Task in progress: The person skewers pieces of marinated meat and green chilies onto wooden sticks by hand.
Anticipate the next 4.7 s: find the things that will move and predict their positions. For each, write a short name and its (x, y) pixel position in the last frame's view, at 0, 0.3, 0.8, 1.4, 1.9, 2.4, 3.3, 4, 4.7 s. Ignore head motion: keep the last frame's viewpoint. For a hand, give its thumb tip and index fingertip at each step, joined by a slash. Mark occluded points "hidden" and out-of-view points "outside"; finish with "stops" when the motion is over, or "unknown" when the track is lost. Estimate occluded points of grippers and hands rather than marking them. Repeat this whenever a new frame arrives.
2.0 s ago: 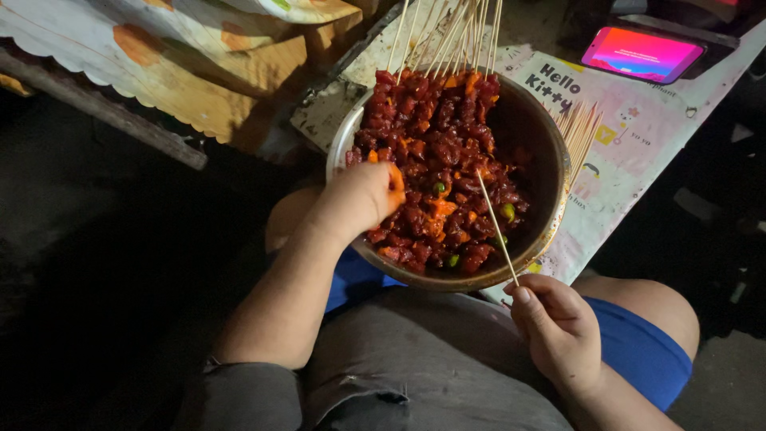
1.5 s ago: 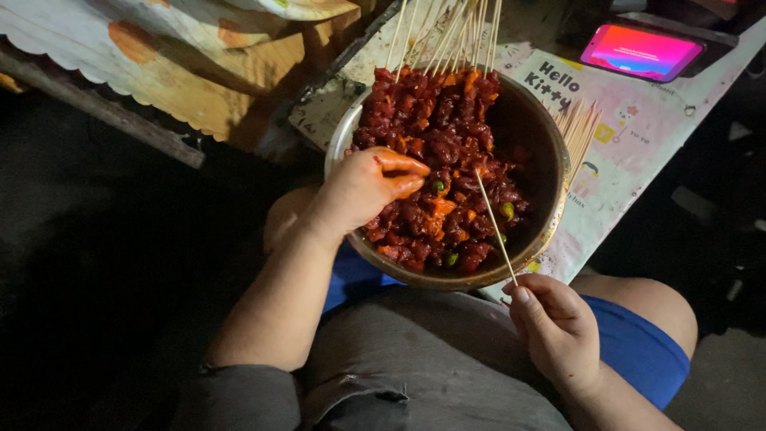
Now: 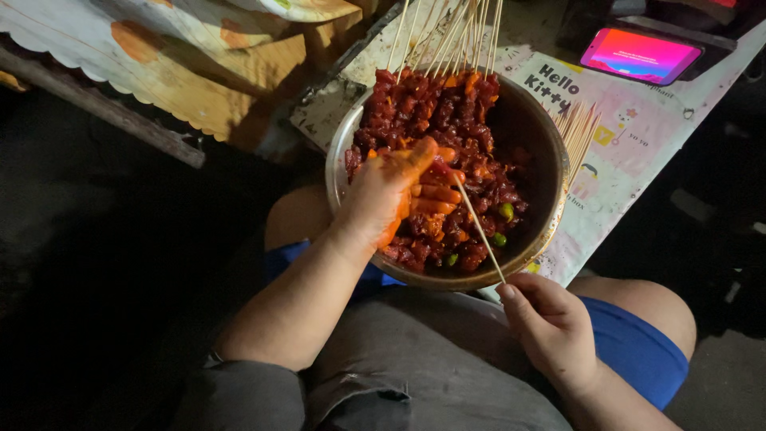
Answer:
wooden skewer: (481, 232) (471, 231) (472, 232) (476, 233) (477, 234) (474, 233) (480, 230) (496, 227) (521, 219)
marinated meat piece: (440, 168) (438, 175) (444, 179) (456, 191) (454, 191) (453, 188) (468, 204) (492, 217) (519, 213)
left hand: (429, 153)/(449, 161) (429, 152)/(449, 159) (437, 160)/(456, 163) (451, 173)/(471, 180) (445, 173)/(468, 180) (438, 165)/(462, 169) (460, 181)/(482, 190) (470, 181)/(476, 157) (404, 154)/(419, 142)
right hand: (508, 294)/(501, 284) (502, 294)/(495, 287) (502, 294)/(495, 286) (509, 292)/(496, 298) (507, 296)/(501, 292) (499, 297)/(494, 285) (505, 299)/(504, 285) (517, 296)/(509, 287) (534, 298)/(522, 289)

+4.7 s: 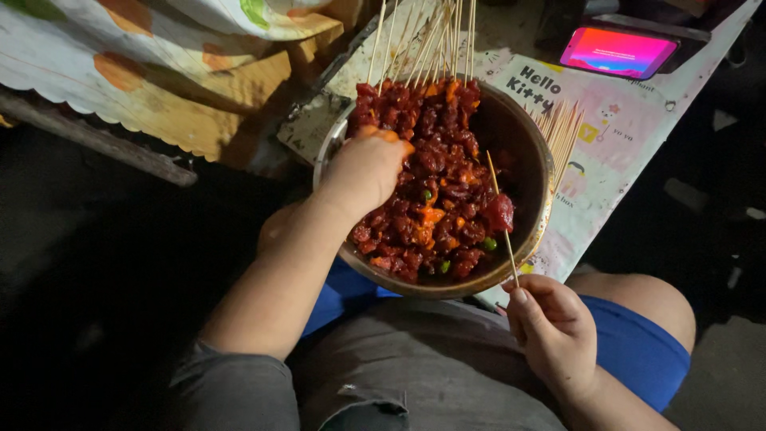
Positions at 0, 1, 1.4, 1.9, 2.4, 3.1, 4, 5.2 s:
wooden skewer: (503, 219) (474, 225) (463, 230) (462, 232) (465, 234) (468, 232) (478, 227) (471, 225)
marinated meat piece: (500, 213) (469, 218) (459, 225) (459, 228) (461, 229) (465, 228) (470, 219) (477, 242)
marinated meat piece: hidden (421, 167) (421, 164) (419, 174) (426, 180) (439, 179) (458, 194) (456, 186)
left hand: (387, 164)/(401, 151) (409, 156)/(431, 161) (405, 151)/(420, 145) (409, 156)/(419, 153) (418, 168)/(432, 169) (420, 171)/(450, 175) (441, 203)/(463, 190) (448, 194)/(470, 192)
right hand: (522, 295)/(510, 288) (502, 296)/(493, 282) (497, 300)/(488, 288) (494, 298)/(485, 289) (494, 296)/(489, 284) (496, 298)/(491, 285) (497, 298)/(494, 293) (495, 294)/(490, 284)

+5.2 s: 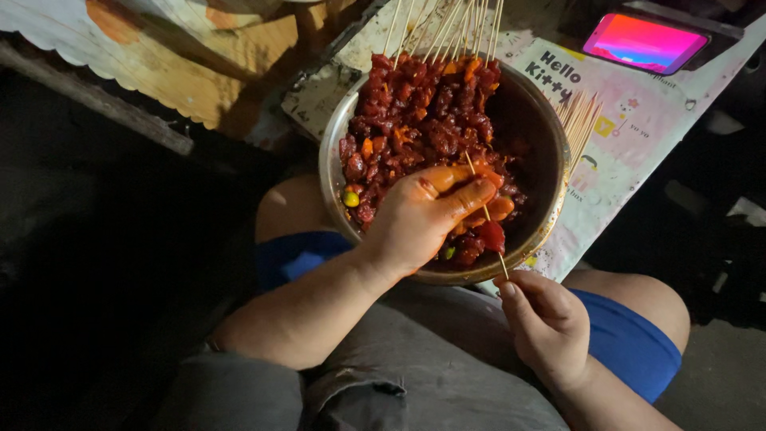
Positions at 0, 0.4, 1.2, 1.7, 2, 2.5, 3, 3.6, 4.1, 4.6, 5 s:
wooden skewer: (488, 218) (490, 217) (509, 211) (509, 211) (497, 216) (469, 222) (471, 225) (479, 226) (480, 227) (484, 229) (491, 228)
marinated meat piece: (493, 236) (498, 240) (513, 234) (514, 233) (502, 237) (478, 243) (481, 245) (487, 245) (489, 247) (493, 250) (496, 249)
marinated meat piece: (488, 178) (500, 210) (509, 210) (509, 211) (496, 215) (470, 222) (472, 226) (479, 226) (481, 229) (484, 233) (492, 231)
marinated meat piece: hidden hidden hidden hidden (431, 130) (439, 152) (445, 165) (459, 181) (467, 189) (477, 197) (487, 206)
left hand: (480, 186)/(501, 185) (494, 211)/(513, 200) (401, 143)/(388, 142) (410, 155)/(403, 145) (421, 135)/(438, 128) (427, 136)/(441, 133) (436, 145)/(445, 145) (453, 164)/(460, 162) (455, 171)/(460, 172) (470, 192)/(475, 189) (484, 206)/(489, 197)
right hand: (508, 291)/(503, 281) (510, 293)/(504, 284) (526, 289)/(518, 276) (528, 290)/(520, 278) (518, 291)/(511, 277) (501, 294)/(492, 281) (502, 295)/(492, 282) (506, 297)/(503, 283) (506, 297)/(503, 283) (509, 300)/(502, 287) (512, 300)/(504, 294)

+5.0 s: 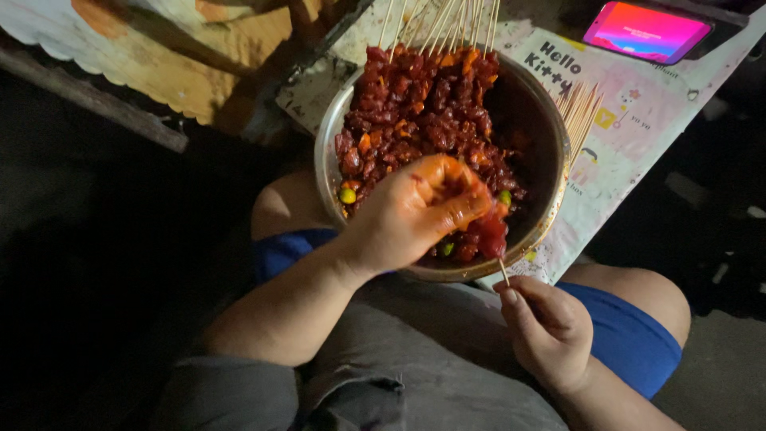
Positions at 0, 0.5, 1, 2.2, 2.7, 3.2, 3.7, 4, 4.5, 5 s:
wooden skewer: (487, 224) (486, 209) (486, 207) (481, 211) (502, 204) (507, 207) (499, 206) (481, 217) (454, 222) (459, 220)
marinated meat piece: (493, 245) (493, 229) (498, 246) (495, 248) (511, 242) (515, 243) (508, 243) (493, 250) (473, 256) (478, 254)
marinated meat piece: (488, 227) (488, 208) (492, 224) (488, 230) (506, 222) (511, 223) (503, 224) (487, 232) (464, 239) (469, 237)
marinated meat piece: (481, 202) (478, 183) (481, 187) (481, 208) (499, 201) (505, 200) (497, 202) (478, 210) (454, 222) (459, 220)
marinated meat piece: hidden hidden hidden hidden hidden (395, 169) (393, 130) (366, 132) (415, 154) (423, 168)
left hand: (477, 203)/(482, 193) (497, 218)/(504, 214) (497, 230)/(506, 209) (488, 219)/(503, 195) (382, 175)/(375, 171) (388, 186)/(393, 179) (374, 163)/(389, 121) (387, 137)/(396, 130) (401, 133)/(423, 123) (413, 148)/(417, 136)
right hand: (509, 297)/(502, 290) (507, 290)/(500, 279) (506, 291)/(502, 280) (504, 293)/(499, 282) (521, 289)/(513, 276) (523, 288)/(514, 278) (518, 290)/(510, 277) (506, 294)/(497, 281) (492, 299)/(486, 286) (494, 296)/(491, 279)

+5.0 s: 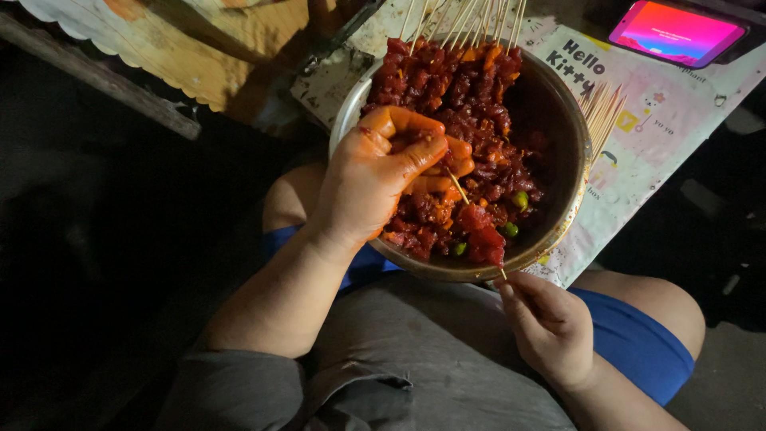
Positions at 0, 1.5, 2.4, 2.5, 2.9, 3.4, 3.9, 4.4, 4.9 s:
wooden skewer: (474, 217) (478, 225) (479, 220) (487, 219) (489, 215) (486, 217) (486, 208) (498, 202) (495, 205)
marinated meat piece: (492, 251) (495, 258) (497, 257) (504, 252) (506, 250) (502, 250) (499, 238) (506, 216) (508, 219)
marinated meat piece: (483, 235) (487, 243) (489, 241) (498, 237) (501, 234) (497, 232) (494, 219) (501, 206) (500, 208)
marinated meat piece: (474, 217) (478, 228) (479, 222) (490, 219) (492, 202) (486, 199) (482, 187) (491, 177) (486, 184)
marinated meat piece: (443, 162) (469, 185) (465, 182) (473, 167) (468, 164) (464, 167) (461, 148) (479, 137) (469, 142)
left hand: (434, 140)/(439, 128) (458, 172)/(464, 170) (462, 174)/(471, 167) (476, 201)/(486, 163) (500, 211)/(514, 220) (495, 201)/(513, 213) (485, 194)/(502, 190) (516, 235)/(523, 233) (515, 239)/(528, 238)
right hand: (507, 295)/(504, 277) (512, 294)/(506, 288) (513, 298)/(506, 291) (516, 294)/(509, 287) (519, 296)/(514, 284) (516, 291)/(508, 284) (517, 290)/(508, 286) (521, 290)/(512, 280) (545, 294)/(527, 300)

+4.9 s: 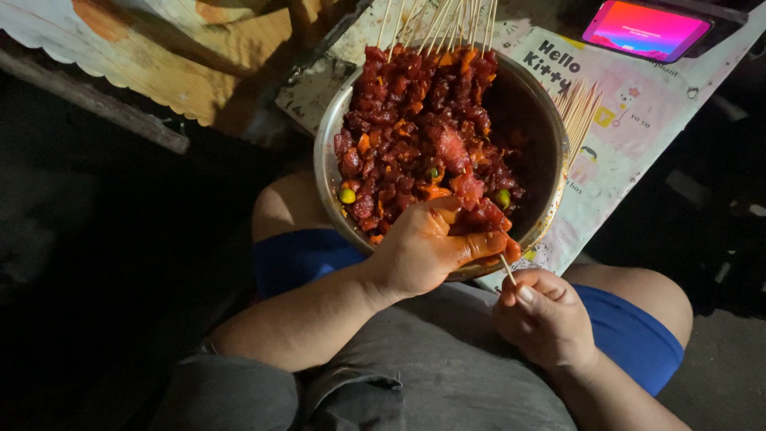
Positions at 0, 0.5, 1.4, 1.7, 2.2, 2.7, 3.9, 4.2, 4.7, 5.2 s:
wooden skewer: (478, 206) (474, 203) (556, 103) (559, 45) (496, 26) (518, 33) stops
marinated meat piece: (490, 220) (484, 217) (562, 102) (548, 52) (499, 67) (509, 63) stops
marinated meat piece: (481, 210) (476, 202) (536, 106) (533, 65) hidden hidden hidden hidden hidden hidden
marinated meat piece: (468, 187) (465, 181) (512, 108) (519, 78) hidden hidden hidden hidden hidden hidden
marinated meat piece: (449, 146) (447, 146) (483, 113) (507, 90) hidden hidden hidden hidden hidden hidden
wooden skewer: hidden hidden hidden hidden hidden hidden (647, 157) (566, 180) (610, 216) (552, 202)
left hand: (495, 241)/(508, 239) (478, 216)/(494, 214) (437, 233)/(440, 181) (447, 226)/(449, 176) (451, 231)/(453, 178) (455, 230)/(453, 174) (458, 230)/(455, 171) (466, 254)/(495, 183) (425, 195)/(429, 170) (477, 237)/(515, 202)
right hand: (529, 292)/(513, 299) (505, 288)/(497, 280) (643, 109)/(644, 100) (604, 7)/(600, 8) (545, 35)/(516, 32) (602, 129)/(616, 141) (628, 175)/(618, 185) (588, 255)/(584, 234) (591, 270)/(569, 249) (546, 269)/(539, 257)

